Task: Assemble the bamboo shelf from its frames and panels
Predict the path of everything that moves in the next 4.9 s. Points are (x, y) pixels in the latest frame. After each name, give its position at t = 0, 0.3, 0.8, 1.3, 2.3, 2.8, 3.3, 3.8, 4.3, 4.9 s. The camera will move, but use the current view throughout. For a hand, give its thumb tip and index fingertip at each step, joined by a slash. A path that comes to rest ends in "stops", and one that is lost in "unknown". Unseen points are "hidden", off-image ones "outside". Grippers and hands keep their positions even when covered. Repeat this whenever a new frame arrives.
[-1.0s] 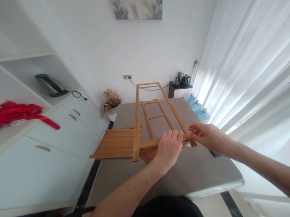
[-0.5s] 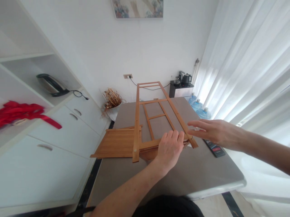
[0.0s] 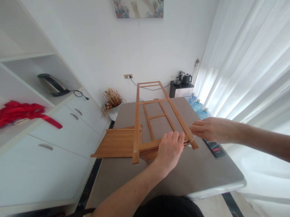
small metal hex key: (193, 139) (201, 138) (190, 135) (186, 134) (191, 139) (192, 140) (192, 134) (200, 131) (197, 129) (197, 125)
right hand: (199, 132)/(202, 136) (208, 131)/(209, 135) (200, 132)/(198, 135) (197, 134)/(200, 139) (208, 139)/(207, 144) (200, 139)/(204, 145) (191, 139)/(192, 142) (195, 127)/(190, 137) (199, 127)/(189, 133) (200, 127)/(200, 135)

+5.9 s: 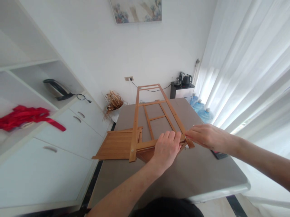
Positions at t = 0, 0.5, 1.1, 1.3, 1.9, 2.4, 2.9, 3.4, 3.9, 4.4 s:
bamboo side frame: (152, 104) (150, 104) (149, 106) (149, 105) (150, 105) (149, 105) (149, 105) (149, 105) (152, 105) (162, 104)
slatted bamboo shelf panel: (149, 154) (148, 157) (148, 159) (148, 158) (148, 156) (148, 156) (148, 156) (148, 156) (149, 156) (155, 152)
small metal hex key: (185, 136) (188, 139) (194, 142) (197, 134) (194, 131) (188, 129) (185, 135) (185, 136) (188, 134) (187, 127)
left hand: (179, 146)/(180, 136) (179, 146)/(179, 138) (179, 149)/(179, 142) (179, 148)/(179, 139) (179, 147)/(179, 137) (179, 146)/(179, 136) (179, 147)/(179, 137) (179, 146)/(179, 138) (180, 147)/(179, 138) (185, 139)/(184, 134)
right hand: (191, 140)/(193, 144) (190, 135)/(196, 144) (197, 133)/(195, 142) (200, 133)/(197, 135) (198, 138)/(194, 139) (191, 137)/(192, 140) (191, 142)/(191, 147) (191, 142)/(190, 148) (190, 140)/(192, 141) (191, 128)/(185, 129)

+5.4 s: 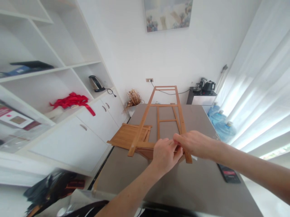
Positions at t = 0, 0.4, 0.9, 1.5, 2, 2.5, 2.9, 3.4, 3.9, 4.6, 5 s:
bamboo side frame: (164, 106) (169, 107) (171, 110) (168, 113) (168, 115) (168, 116) (167, 116) (164, 117) (160, 119) (157, 116) (160, 114)
slatted bamboo shelf panel: (149, 154) (151, 157) (151, 162) (149, 168) (149, 168) (149, 167) (149, 167) (146, 167) (144, 169) (142, 168) (144, 166)
small metal hex key: hidden hidden hidden hidden hidden hidden hidden hidden hidden (180, 158) (186, 156)
left hand: (181, 148)/(178, 149) (180, 147)/(177, 153) (189, 158)/(183, 155) (186, 166)/(184, 158) (186, 166)/(183, 161) (186, 163)/(182, 159) (185, 164)/(182, 160) (191, 171)/(180, 159) (192, 178)/(179, 162) (181, 161)/(180, 161) (181, 160)/(183, 157)
right hand: (184, 146)/(181, 145) (184, 144)/(187, 146) (196, 146)/(199, 150) (195, 163)/(196, 164) (197, 164)/(197, 165) (198, 163)/(197, 164) (193, 159)/(198, 161) (192, 163)/(188, 162) (191, 159)/(195, 162) (183, 160)/(182, 156) (191, 159)/(198, 168)

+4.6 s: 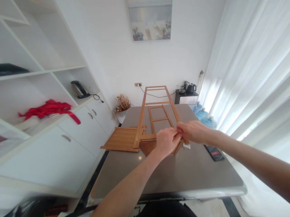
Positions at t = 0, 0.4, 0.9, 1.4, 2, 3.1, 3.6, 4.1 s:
bamboo side frame: (158, 104) (160, 103) (161, 103) (159, 103) (159, 111) (148, 106) (145, 120) (148, 127)
slatted bamboo shelf panel: (151, 147) (152, 145) (153, 143) (152, 141) (166, 147) (167, 133) (159, 137) (151, 150)
small metal hex key: (179, 133) (184, 130) (188, 132) (187, 130) (184, 133) (201, 138) (183, 126) (155, 140)
left hand: (181, 134)/(179, 136) (181, 134)/(181, 133) (181, 135)/(180, 132) (177, 132)/(177, 131) (174, 125)/(174, 126) (138, 120)/(140, 123) (139, 153)/(139, 150) (145, 166)/(148, 163)
right hand: (182, 133)/(181, 132) (187, 130)/(193, 137) (192, 133)/(194, 137) (188, 135)/(185, 133) (180, 135)/(178, 135) (200, 131)/(197, 135) (176, 123)/(174, 125) (153, 136)/(156, 139)

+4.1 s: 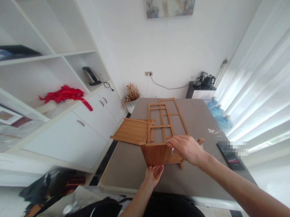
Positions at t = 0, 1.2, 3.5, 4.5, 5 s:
bamboo side frame: (160, 127) (175, 116) (172, 120) stops
bamboo side frame: (171, 115) (171, 115) (198, 60) (205, 56) (223, 9)
slatted bamboo shelf panel: (163, 154) (190, 133) (210, 135) (219, 148) (215, 139)
small metal hex key: (173, 150) (194, 122) (250, 80) (262, 82) outside
left hand: (154, 166)/(157, 163) (158, 150)/(154, 148) (155, 134)/(156, 133) (156, 135)/(156, 131) (137, 110)/(140, 110)
right hand: (170, 145)/(172, 147) (194, 124)/(194, 127) (238, 85)/(240, 90) (247, 87)/(247, 89) (274, 55)/(271, 61)

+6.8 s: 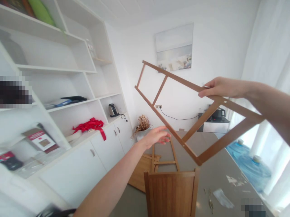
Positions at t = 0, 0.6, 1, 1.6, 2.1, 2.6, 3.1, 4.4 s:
bamboo side frame: (163, 105) (154, 105) (149, 114) (153, 94) (164, 111) (166, 129) (166, 129) (164, 132)
small metal hex key: hidden hidden hidden (191, 132) (198, 139) (197, 153) (195, 153) (194, 153)
left hand: (165, 133)/(168, 131) (149, 103)/(142, 85) (144, 105)/(138, 106) (136, 94)/(134, 101) (149, 113)/(149, 115) (153, 131)/(153, 133) (155, 138)/(153, 136) (151, 143)/(152, 140)

